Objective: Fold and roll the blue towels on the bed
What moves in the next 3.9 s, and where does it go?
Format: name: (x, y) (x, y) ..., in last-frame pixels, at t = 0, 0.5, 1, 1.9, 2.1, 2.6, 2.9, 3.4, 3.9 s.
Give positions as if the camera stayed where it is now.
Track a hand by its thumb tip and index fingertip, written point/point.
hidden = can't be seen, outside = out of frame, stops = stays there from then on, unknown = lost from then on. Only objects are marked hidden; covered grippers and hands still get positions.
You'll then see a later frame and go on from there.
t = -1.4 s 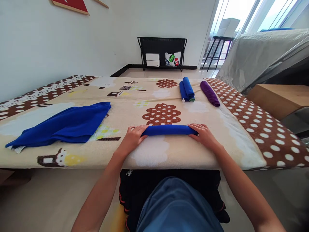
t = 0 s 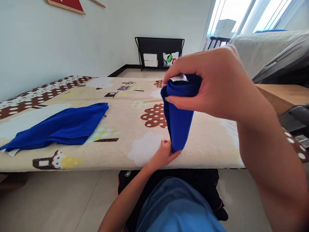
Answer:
rolled blue towel: (179, 116) (179, 102) (211, 66) (200, 89) (200, 89) (203, 91) stops
blue towel: (63, 127) (63, 127) (63, 127) (63, 127) (63, 125) (71, 126) (111, 114) (159, 134) (159, 135)
left hand: (180, 152)/(178, 149) (174, 139)/(172, 136) (156, 128)/(157, 128) unknown
right hand: (166, 91)/(167, 87) (176, 90)/(175, 81) (215, 36)/(221, 36) (206, 102)/(205, 100) (207, 103)/(205, 100) (214, 100)/(211, 97) (183, 104)/(179, 103) (174, 118)/(179, 121) (178, 122)/(181, 125)

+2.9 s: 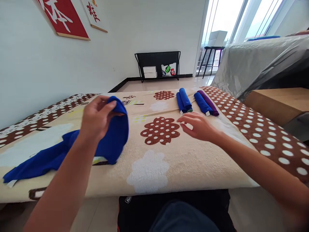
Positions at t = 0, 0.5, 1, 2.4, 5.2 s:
blue towel: (112, 132) (160, 152) (160, 154) (166, 119) (170, 126)
left hand: (115, 102)/(110, 102) (173, 147)/(173, 135) (170, 154)/(164, 151) (102, 113)/(101, 106) (104, 111)/(98, 118)
right hand: (182, 124)/(178, 122) (172, 145)/(179, 146) (177, 148)/(181, 151) (236, 92)/(228, 86) (241, 101)/(248, 104)

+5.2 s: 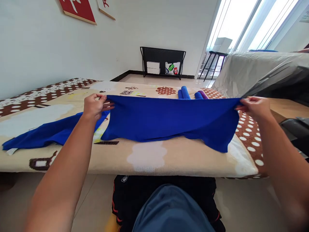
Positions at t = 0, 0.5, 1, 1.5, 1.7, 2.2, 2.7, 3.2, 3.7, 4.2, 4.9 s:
blue towel: (170, 118) (171, 104) (168, 133) (168, 135) stops
left hand: (111, 93)/(105, 99) (94, 95)/(89, 96) (94, 151)/(95, 148) (90, 158)/(93, 154) (88, 156)/(92, 152) (91, 160)/(95, 155) (91, 160)/(95, 156) (90, 160)/(95, 157) (141, 133)/(147, 125) (165, 122)/(163, 117) (145, 118)/(145, 111)
right hand: (236, 99)/(242, 103) (260, 102)/(262, 101) (248, 155)/(246, 154) (249, 160)/(246, 159) (251, 160)/(248, 159) (248, 162)/(246, 161) (250, 163)/(247, 161) (249, 163)/(245, 162) (199, 132)/(195, 126) (184, 120)/(182, 118) (193, 118)/(193, 115)

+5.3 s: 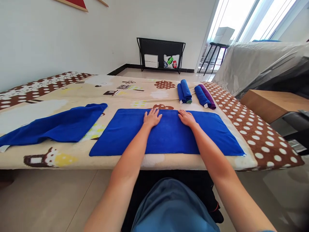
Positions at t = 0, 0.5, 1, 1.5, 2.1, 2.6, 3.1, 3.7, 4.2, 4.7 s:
left hand: (162, 115)/(159, 110) (125, 114)/(122, 110) (170, 118)/(171, 113) (153, 115)/(152, 110) (127, 113)/(124, 110) (168, 131)/(171, 123) (114, 139)/(111, 130) (165, 139)/(168, 128) (165, 147)/(167, 135) (122, 148)/(123, 136)
right hand: (179, 115)/(177, 111) (215, 118)/(214, 115) (171, 116)/(169, 112) (192, 116)/(190, 112) (216, 118)/(215, 115) (176, 130)/(172, 124) (229, 142)/(229, 135) (177, 139)/(174, 132) (177, 147)/(173, 136) (217, 150)/(214, 139)

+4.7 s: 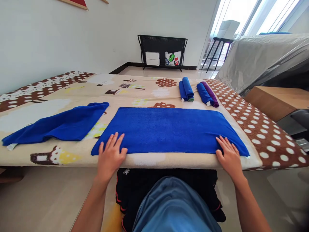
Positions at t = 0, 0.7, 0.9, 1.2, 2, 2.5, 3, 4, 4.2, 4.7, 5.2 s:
left hand: (123, 147)/(124, 135) (141, 141)/(145, 128) (173, 140)/(177, 129) (144, 138)/(145, 128) (156, 130)/(159, 122) (134, 129)/(134, 120) (139, 119)/(141, 113) (151, 113)/(151, 108) (126, 113)/(126, 109) (167, 116)/(169, 112) (166, 114)/(168, 111)
right hand: (219, 149)/(216, 138) (210, 144)/(206, 134) (179, 141)/(174, 132) (210, 138)/(207, 130) (191, 131)/(186, 124) (214, 129)/(211, 122) (202, 122)/(197, 116) (194, 116)/(191, 110) (218, 118)/(216, 113) (174, 135)/(170, 127) (178, 157)/(173, 152)

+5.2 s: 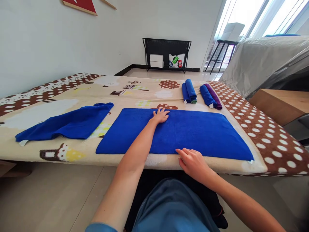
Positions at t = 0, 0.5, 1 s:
left hand: (168, 115)/(170, 112) (175, 110)/(176, 109) (175, 109)/(174, 109)

